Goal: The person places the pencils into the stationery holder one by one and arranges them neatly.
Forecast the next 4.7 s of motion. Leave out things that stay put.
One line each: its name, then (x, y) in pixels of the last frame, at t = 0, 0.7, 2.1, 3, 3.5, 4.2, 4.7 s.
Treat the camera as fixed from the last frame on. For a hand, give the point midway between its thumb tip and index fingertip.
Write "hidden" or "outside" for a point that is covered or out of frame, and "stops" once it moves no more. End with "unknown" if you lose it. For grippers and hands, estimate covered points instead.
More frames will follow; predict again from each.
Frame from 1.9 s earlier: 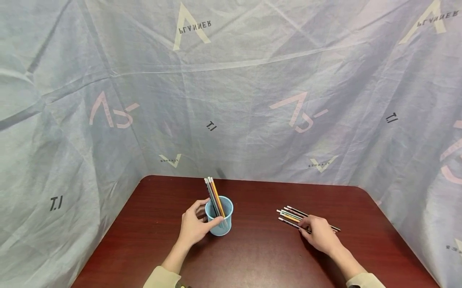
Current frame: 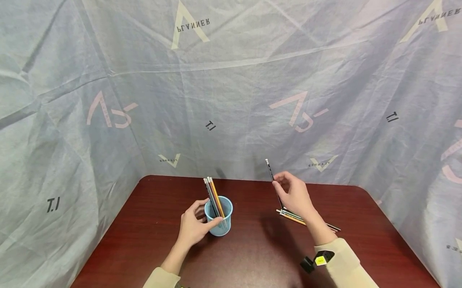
black pencil with white eraser: (275, 184) (258, 177) (224, 197) (220, 201) stops
right hand: (276, 181) (260, 174) (226, 190) (223, 196) (238, 189) (269, 187) (284, 198)

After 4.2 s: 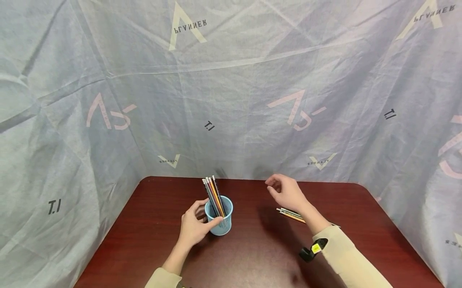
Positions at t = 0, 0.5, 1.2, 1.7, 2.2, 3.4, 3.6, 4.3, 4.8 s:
yellow pencil: (305, 222) (305, 222) (305, 222) (306, 222) (305, 224) (293, 197) (292, 191) (263, 178) (238, 175)
right hand: (269, 186) (284, 197) (296, 209) (301, 217) (301, 222) (293, 198) (292, 192) (261, 176) (236, 174)

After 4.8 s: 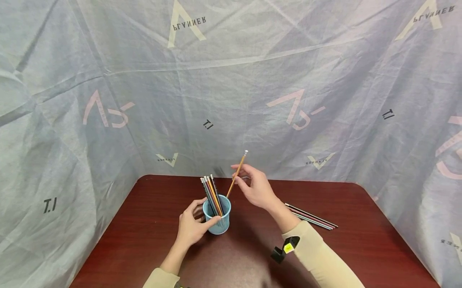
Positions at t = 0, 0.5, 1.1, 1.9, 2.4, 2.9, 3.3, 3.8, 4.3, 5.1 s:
yellow pencil: (237, 174) (226, 184) (222, 193) (219, 200) stops
right hand: (235, 173) (226, 183) (223, 190) (222, 194) (241, 184) (268, 182) (286, 192) (300, 208) (300, 223) (302, 220)

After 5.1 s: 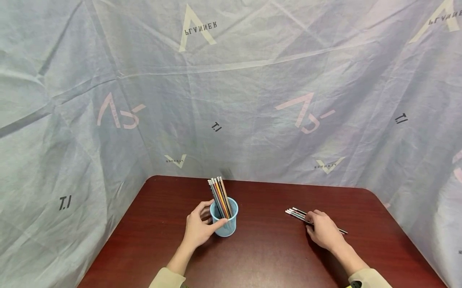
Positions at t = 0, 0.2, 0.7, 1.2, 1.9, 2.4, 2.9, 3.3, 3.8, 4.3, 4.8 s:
dark pencil with white eraser: (312, 224) (312, 225) (310, 217) (300, 197) (262, 188) (233, 190) (224, 201) (222, 204) (220, 208) stops
right hand: (310, 224) (311, 225) (309, 218) (300, 195) (263, 182) (236, 187) (226, 196) (224, 204) (222, 207) (222, 206) (235, 200)

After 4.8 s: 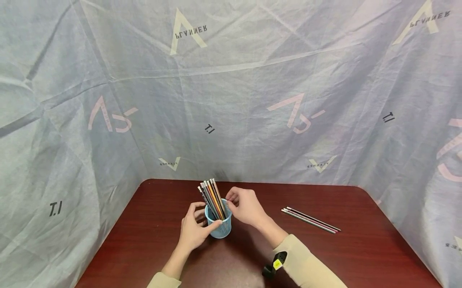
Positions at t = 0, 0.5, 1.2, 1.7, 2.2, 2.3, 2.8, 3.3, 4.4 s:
green pencil: (308, 221) (308, 221) (308, 221) (308, 223) (302, 219) (301, 217) (290, 195) (272, 186) (244, 179)
right hand: (230, 200) (272, 193) (307, 216) (305, 222) (302, 218) (300, 215) (292, 196) (274, 184) (246, 178)

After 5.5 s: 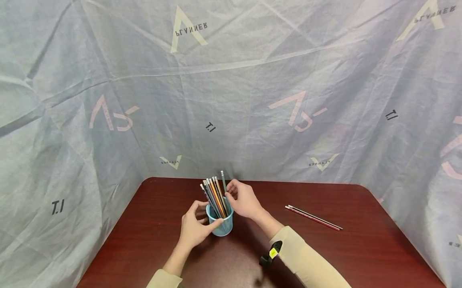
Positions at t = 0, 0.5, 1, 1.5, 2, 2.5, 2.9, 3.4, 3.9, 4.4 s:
red and black pencil: (313, 218) (313, 218) (313, 218) (313, 218) (313, 218) (313, 218) (311, 218) (310, 221) (297, 199) (285, 182)
right hand: (228, 193) (228, 194) (228, 195) (249, 188) (292, 192) (306, 207) (306, 216) (305, 218) (296, 194) (284, 176)

